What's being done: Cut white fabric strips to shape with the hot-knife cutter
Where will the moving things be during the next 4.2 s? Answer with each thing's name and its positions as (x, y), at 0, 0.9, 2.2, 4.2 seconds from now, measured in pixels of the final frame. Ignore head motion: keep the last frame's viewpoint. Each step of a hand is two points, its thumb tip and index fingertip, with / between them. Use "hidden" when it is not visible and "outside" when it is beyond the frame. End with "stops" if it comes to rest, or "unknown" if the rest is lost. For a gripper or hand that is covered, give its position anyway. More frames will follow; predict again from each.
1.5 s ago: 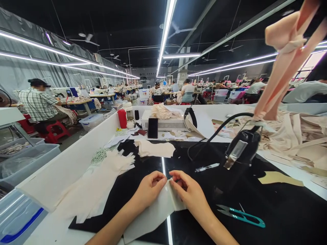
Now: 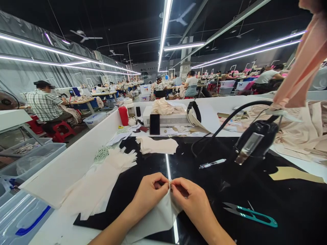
white fabric piece: (158, 216) (157, 216) (160, 214) (176, 220)
black hot-knife cutter: (254, 142) (254, 142) (254, 142) (243, 146)
left hand: (169, 185)/(170, 188) (169, 184)/(167, 187) (172, 184)/(169, 186) (174, 219)/(187, 225)
right hand: (175, 186)/(169, 188) (173, 188)/(171, 193) (173, 185)/(173, 190) (235, 162)/(242, 145)

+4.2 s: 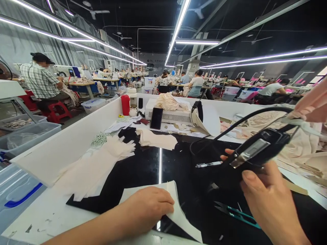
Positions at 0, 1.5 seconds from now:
white fabric piece: (166, 210) (156, 214)
black hot-knife cutter: (256, 150) (194, 139)
left hand: (164, 209)/(175, 216) (176, 205)/(176, 196)
right hand: (235, 165)/(244, 150) (188, 152)/(196, 145)

